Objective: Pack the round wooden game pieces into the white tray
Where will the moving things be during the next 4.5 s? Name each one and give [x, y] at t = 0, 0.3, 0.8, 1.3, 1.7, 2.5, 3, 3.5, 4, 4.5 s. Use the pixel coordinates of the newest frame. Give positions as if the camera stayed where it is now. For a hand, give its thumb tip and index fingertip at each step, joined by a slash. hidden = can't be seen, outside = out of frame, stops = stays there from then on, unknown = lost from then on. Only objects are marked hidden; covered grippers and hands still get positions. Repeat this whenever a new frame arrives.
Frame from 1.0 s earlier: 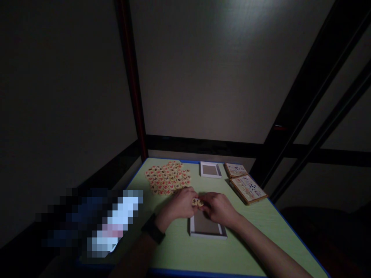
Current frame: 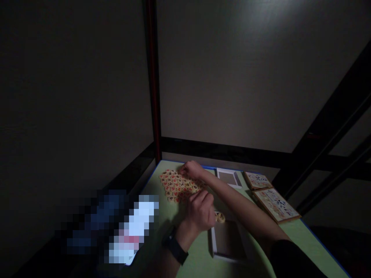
round wooden game piece: hidden hidden hidden hidden hidden [198, 168] [223, 195] [221, 226] hidden hidden
left hand: [209, 204]/[212, 208] [210, 203]/[213, 207] [210, 203]/[213, 206] [210, 203]/[213, 206] [210, 204]/[212, 206] [194, 179]/[195, 178] [215, 190]/[215, 190] [216, 191]/[213, 192] [217, 196]/[213, 197] [219, 195]/[213, 199]

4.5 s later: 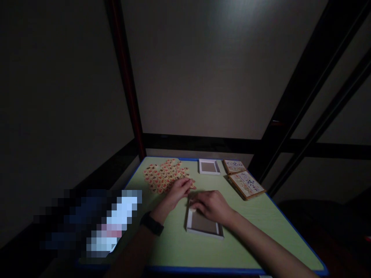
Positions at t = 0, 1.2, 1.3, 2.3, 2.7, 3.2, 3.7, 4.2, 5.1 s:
left hand: [196, 181]/[193, 185] [195, 180]/[195, 194] [195, 180]/[194, 194] [192, 181]/[194, 195] [193, 182]/[193, 198] [195, 185]/[195, 198] [195, 186]/[197, 199] [196, 185]/[197, 199] [193, 192]/[197, 195]
right hand: [192, 205]/[193, 202] [197, 211]/[191, 206] [197, 211]/[190, 205] [199, 213]/[192, 205] [197, 194]/[200, 197] [185, 168]/[182, 170] [175, 167]/[172, 166] [174, 166]/[171, 167] [155, 167]/[153, 168]

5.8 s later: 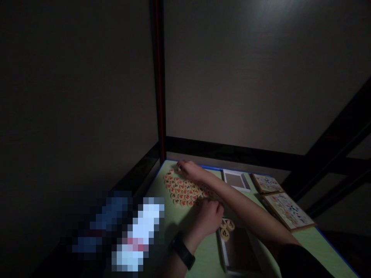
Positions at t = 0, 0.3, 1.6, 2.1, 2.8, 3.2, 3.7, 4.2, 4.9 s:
round wooden game piece: [178, 168] [222, 192] [234, 237] stops
right hand: [181, 172]/[178, 169] [221, 195]/[216, 194] [240, 245]/[235, 237] [233, 241]/[227, 232] [233, 243]/[232, 237] [233, 221]/[232, 216] [206, 173]/[201, 174] [209, 174]/[205, 174] [216, 189]/[210, 188]

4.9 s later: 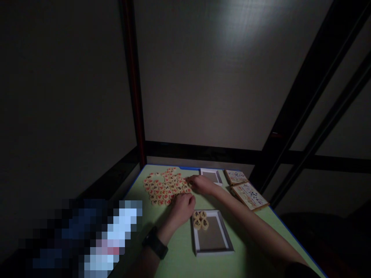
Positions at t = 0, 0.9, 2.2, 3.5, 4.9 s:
round wooden game piece: [189, 181] [201, 198] [203, 204] [202, 228] [199, 234]
left hand: [192, 197]/[194, 206] [202, 192]/[199, 200] [203, 201]/[200, 206] [198, 195]/[199, 209] [198, 197]/[198, 208]
right hand: [194, 187]/[189, 187] [202, 204]/[202, 196] [206, 209]/[203, 202] [203, 236]/[196, 226] [199, 231]/[205, 227]

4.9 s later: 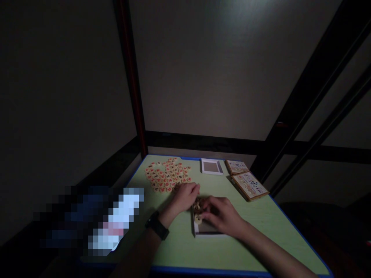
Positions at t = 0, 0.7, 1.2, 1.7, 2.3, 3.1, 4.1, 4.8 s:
round wooden game piece: hidden hidden hidden [189, 168] [196, 173] [210, 220] [206, 219] [206, 219]
left hand: [198, 185]/[198, 195] [186, 182]/[184, 183] [188, 185]/[188, 185] [189, 187]/[190, 187] [189, 185]/[189, 188] [194, 186]/[192, 190] [194, 188]/[193, 192] [190, 186]/[190, 186]
right hand: [199, 215]/[205, 212] [192, 170]/[187, 166] [190, 170]/[184, 167] [191, 170]/[187, 167] [199, 176]/[194, 174] [215, 229]/[212, 219] [216, 210]/[213, 206] [179, 166]/[175, 168]

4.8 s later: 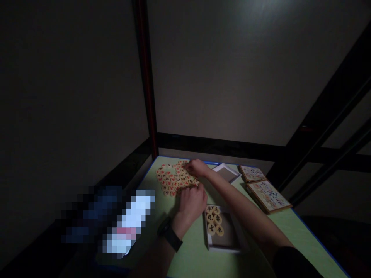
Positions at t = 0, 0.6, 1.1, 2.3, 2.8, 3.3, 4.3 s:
round wooden game piece: hidden [185, 168] [188, 168] [219, 231] [219, 228] hidden hidden
left hand: [202, 192]/[201, 191] [201, 194]/[200, 192] [200, 192]/[199, 193] [202, 194]/[201, 196] [202, 194]/[201, 196] stops
right hand: [190, 170]/[185, 171] [187, 174]/[186, 174] [190, 172]/[189, 171] [223, 235]/[220, 231] [224, 227]/[222, 225] [183, 175]/[179, 175] [175, 177]/[175, 176]

